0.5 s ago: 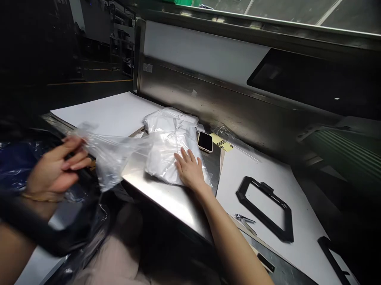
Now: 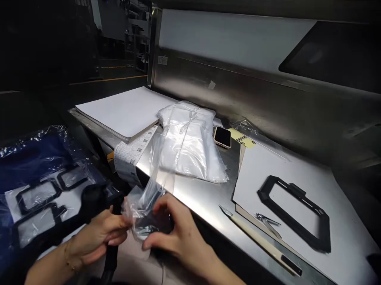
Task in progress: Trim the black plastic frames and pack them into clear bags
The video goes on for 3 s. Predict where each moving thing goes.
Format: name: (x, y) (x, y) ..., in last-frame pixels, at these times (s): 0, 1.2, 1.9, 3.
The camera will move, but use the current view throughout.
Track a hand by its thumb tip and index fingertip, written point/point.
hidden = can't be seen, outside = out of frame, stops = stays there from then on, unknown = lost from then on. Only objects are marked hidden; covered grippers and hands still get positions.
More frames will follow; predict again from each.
clear plastic bag: (145, 207) (182, 235) (173, 260) (161, 275)
black plastic frame: (95, 226) (151, 284) outside outside
left hand: (137, 219)/(118, 226) (165, 250)/(165, 230) (159, 251)/(156, 267) (142, 254)/(132, 274)

